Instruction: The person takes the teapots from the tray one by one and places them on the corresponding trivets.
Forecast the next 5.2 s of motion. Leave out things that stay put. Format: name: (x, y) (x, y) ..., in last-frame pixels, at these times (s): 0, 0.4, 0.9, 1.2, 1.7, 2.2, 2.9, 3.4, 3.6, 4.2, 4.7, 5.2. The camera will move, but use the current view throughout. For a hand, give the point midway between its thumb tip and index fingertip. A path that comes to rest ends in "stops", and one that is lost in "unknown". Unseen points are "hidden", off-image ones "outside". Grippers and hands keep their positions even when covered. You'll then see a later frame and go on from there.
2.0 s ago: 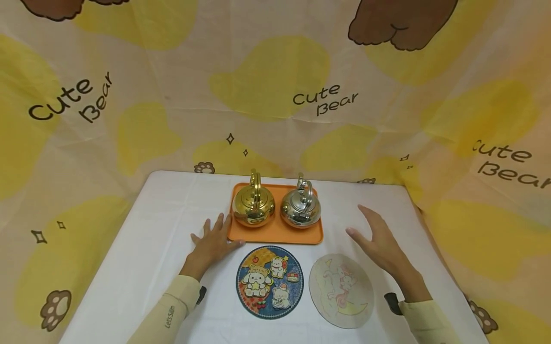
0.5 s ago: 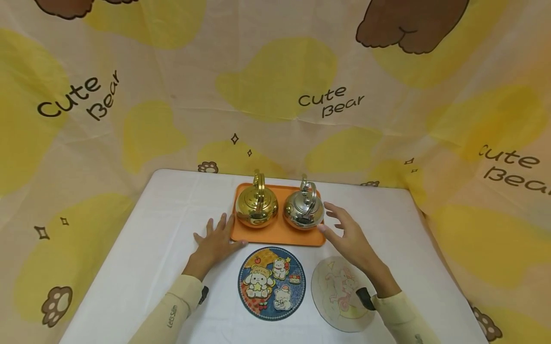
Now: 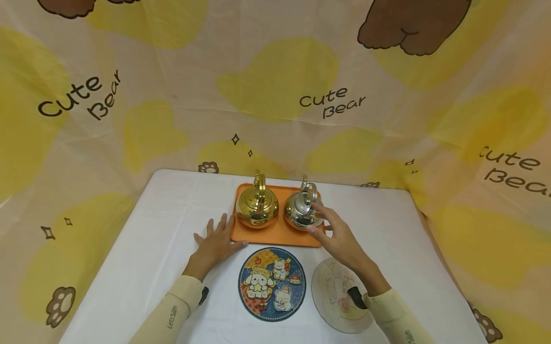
right hand: (307, 216) (299, 213) (293, 209) (285, 205) (274, 202) (267, 200) (259, 196) stops

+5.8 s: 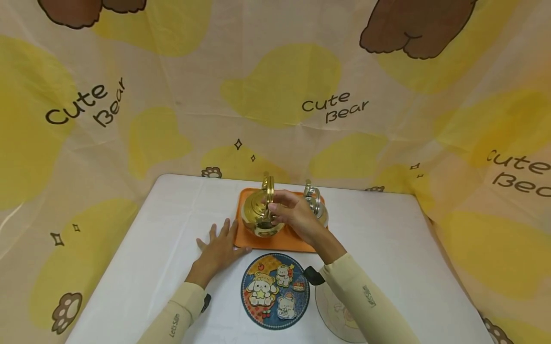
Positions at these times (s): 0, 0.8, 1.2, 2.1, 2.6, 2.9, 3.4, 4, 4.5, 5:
gold teapot: (263, 212) (262, 221) (265, 231) (271, 252) (272, 263) (275, 268) (275, 276) (276, 282) stops
right hand: (264, 201) (266, 215) (269, 225) (275, 249) (277, 259) (279, 265) (278, 275) (278, 280) (279, 282) (280, 290)

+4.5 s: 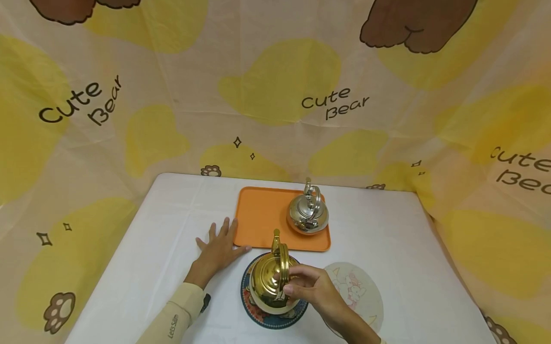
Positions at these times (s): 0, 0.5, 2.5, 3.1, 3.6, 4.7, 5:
right hand: (278, 282) (279, 290) (313, 233) (321, 212) (323, 204) (314, 203) (312, 204)

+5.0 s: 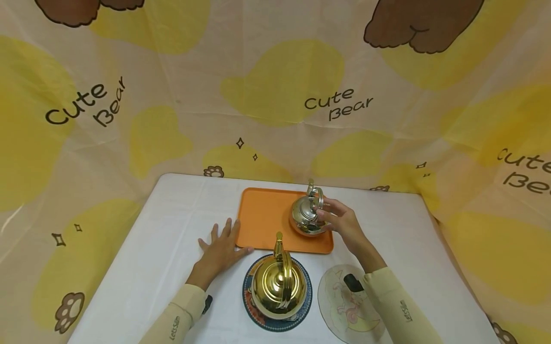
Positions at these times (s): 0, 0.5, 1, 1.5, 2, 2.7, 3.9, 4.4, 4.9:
silver teapot: (311, 214) (310, 214) (311, 214) (311, 217) (312, 215) (315, 216) (333, 232) (347, 242) (353, 261)
right hand: (315, 205) (314, 205) (314, 205) (314, 207) (317, 205) (322, 207) (346, 229) (361, 240) (369, 258)

